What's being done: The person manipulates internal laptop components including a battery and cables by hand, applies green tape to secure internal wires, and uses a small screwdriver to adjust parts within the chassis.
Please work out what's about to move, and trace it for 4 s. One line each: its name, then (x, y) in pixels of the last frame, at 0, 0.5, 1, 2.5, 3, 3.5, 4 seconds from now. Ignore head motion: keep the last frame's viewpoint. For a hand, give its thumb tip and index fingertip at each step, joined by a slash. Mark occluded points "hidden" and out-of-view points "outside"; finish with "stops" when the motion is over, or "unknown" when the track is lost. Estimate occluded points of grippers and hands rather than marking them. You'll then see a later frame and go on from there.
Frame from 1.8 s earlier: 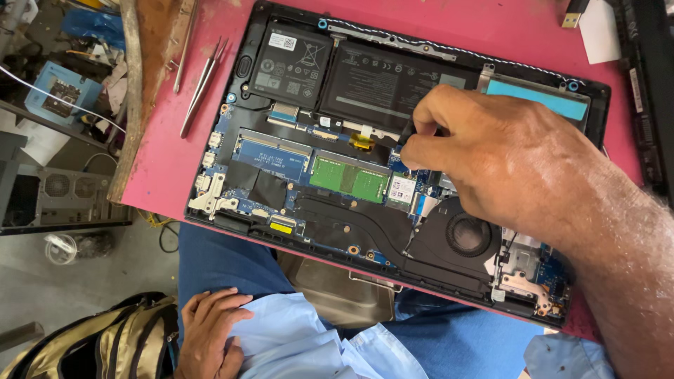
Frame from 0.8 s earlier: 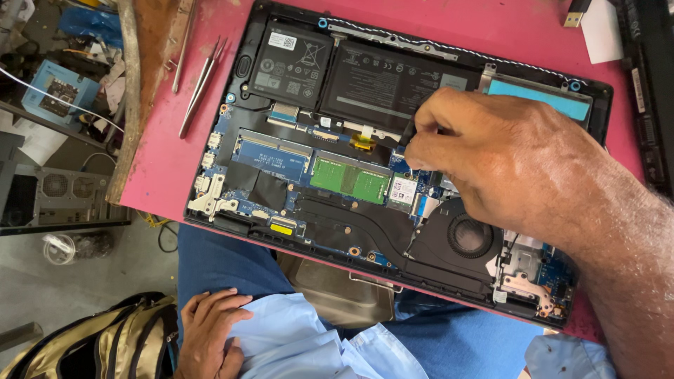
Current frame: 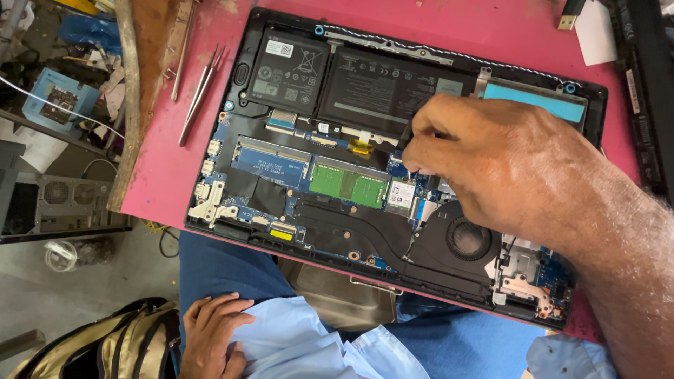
left hand: (237, 349)/(248, 318) (238, 349)/(247, 318) (237, 346)/(245, 316) (419, 247)/(408, 202) (413, 243)/(411, 187) (408, 253)/(411, 197) (410, 254)/(409, 201)
right hand: (457, 166)/(422, 160) (457, 171)/(418, 159) (458, 180)/(416, 155) (443, 182)/(424, 160) (436, 184)/(422, 161) (449, 197)/(408, 163) (487, 130)/(434, 84)

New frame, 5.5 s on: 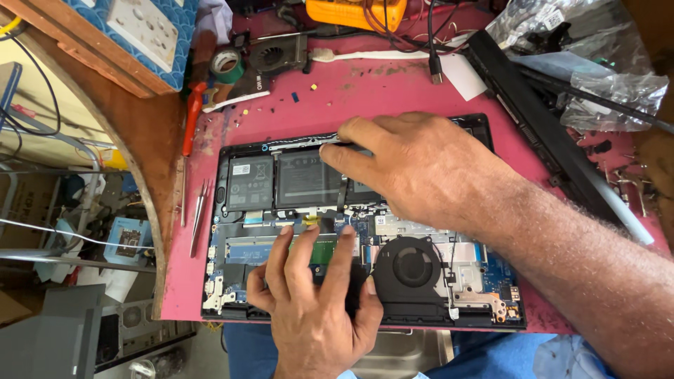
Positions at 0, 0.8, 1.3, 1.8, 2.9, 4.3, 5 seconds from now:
right hand: (377, 180)/(330, 150) (379, 225)/(352, 222) (384, 220)/(355, 214) (367, 222)/(351, 214) (361, 225)/(365, 218) (365, 230)/(355, 223) (371, 218)/(358, 206)

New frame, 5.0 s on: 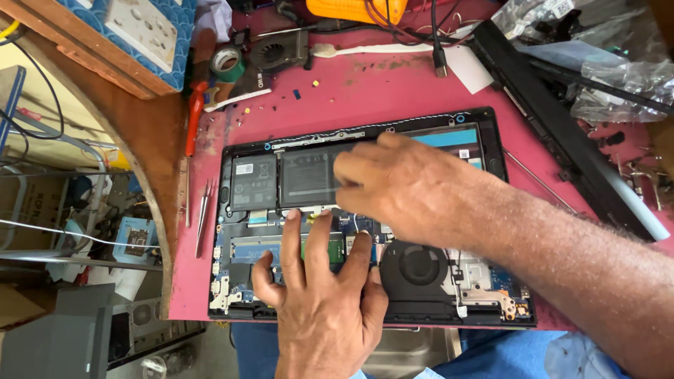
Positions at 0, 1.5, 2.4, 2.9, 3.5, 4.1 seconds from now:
green tape roll: (227, 63) (227, 63) (231, 76) (243, 152) (265, 291) (299, 291)
left hand: (372, 278)/(360, 241) (373, 295)/(367, 252) (230, 113)/(230, 78) (238, 87)/(237, 76) (291, 303)/(264, 303) (314, 293)/(267, 266)
right hand: (376, 217)/(362, 205) (370, 211)/(371, 201) (384, 186)/(358, 171) (380, 175)/(364, 164) (313, 269)/(297, 254) (322, 286)/(307, 270)

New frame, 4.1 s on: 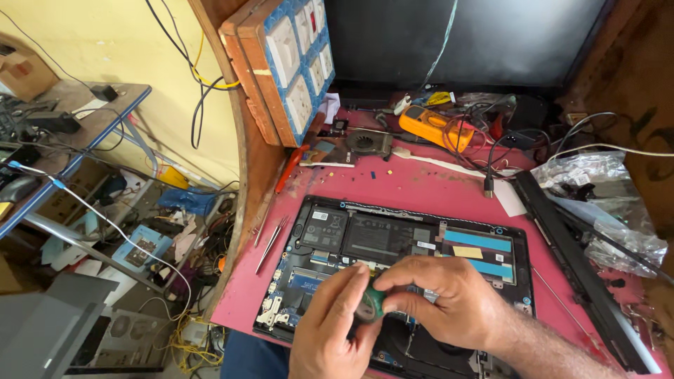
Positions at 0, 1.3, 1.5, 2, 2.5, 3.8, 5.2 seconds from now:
left hand: (378, 311)/(365, 269) (373, 299)/(359, 278) (374, 301)/(360, 274) (373, 303)/(351, 272) (352, 312)/(329, 276) (344, 328)/(331, 280) (397, 325)/(361, 291)
right hand: (391, 305)/(385, 287) (387, 309)/(387, 292) (387, 310)/(383, 293) (397, 310)/(386, 297) (408, 311)/(402, 298) (410, 314)/(413, 295) (395, 288)/(394, 279)

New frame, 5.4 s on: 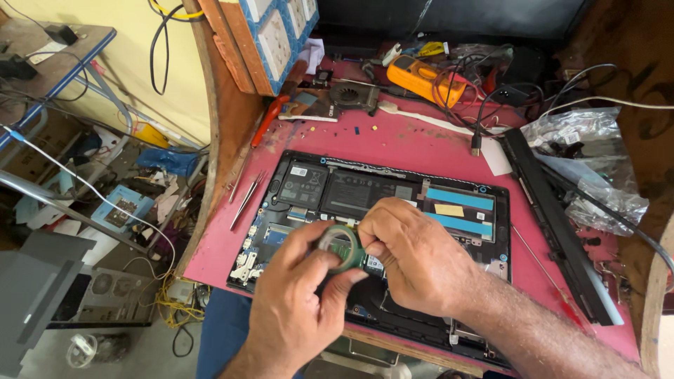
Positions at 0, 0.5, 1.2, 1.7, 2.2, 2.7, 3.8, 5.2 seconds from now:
green tape roll: (340, 248) (330, 250) (333, 253) (332, 254) (363, 252) (337, 185) (361, 137) (361, 137)
small piece of green tape: hidden hidden (359, 255) (358, 257) (405, 206) (444, 164) (443, 150) (406, 225)
thin white antenna wire: hidden hidden hidden hidden hidden (387, 251) (384, 231) hidden
left hand: (361, 274)/(337, 261) (355, 274)/(335, 263) (362, 272)/(335, 261) (365, 278)/(336, 261) (396, 249)/(375, 250) (365, 200)/(347, 173) (382, 224)/(399, 225) (370, 233)/(397, 246)
right hand: (371, 248)/(371, 237) (371, 251)/(351, 223) (365, 248)/(364, 243) (368, 240)/(366, 244) (390, 245)/(395, 237) (447, 159)/(452, 165) (437, 161)/(443, 152) (418, 242)/(406, 217)

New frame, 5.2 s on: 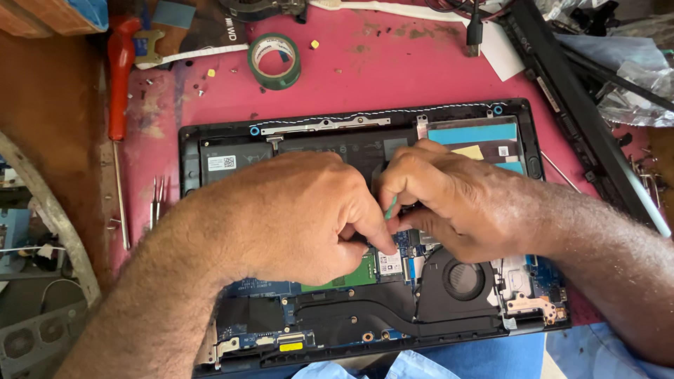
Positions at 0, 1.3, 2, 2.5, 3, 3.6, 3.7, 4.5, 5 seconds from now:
small piece of green tape: (391, 208) (392, 204) (392, 204) (392, 202) (420, 190) (403, 207) (401, 198) (380, 191) (377, 192)
left hand: (349, 257)/(391, 255) (352, 249)/(393, 251) (356, 254)/(387, 257) (361, 264)/(359, 273) (378, 269)/(364, 271) (379, 264)/(363, 265) (380, 265)/(368, 266) (371, 268)/(364, 273) (374, 271)/(374, 273)
right hand: (411, 223)/(391, 202) (413, 219)/(392, 197) (421, 214)/(389, 197) (418, 211)/(395, 196) (421, 213)/(419, 192) (427, 221)/(408, 206) (421, 219)/(408, 198) (426, 210)/(385, 187) (421, 216)/(385, 185)

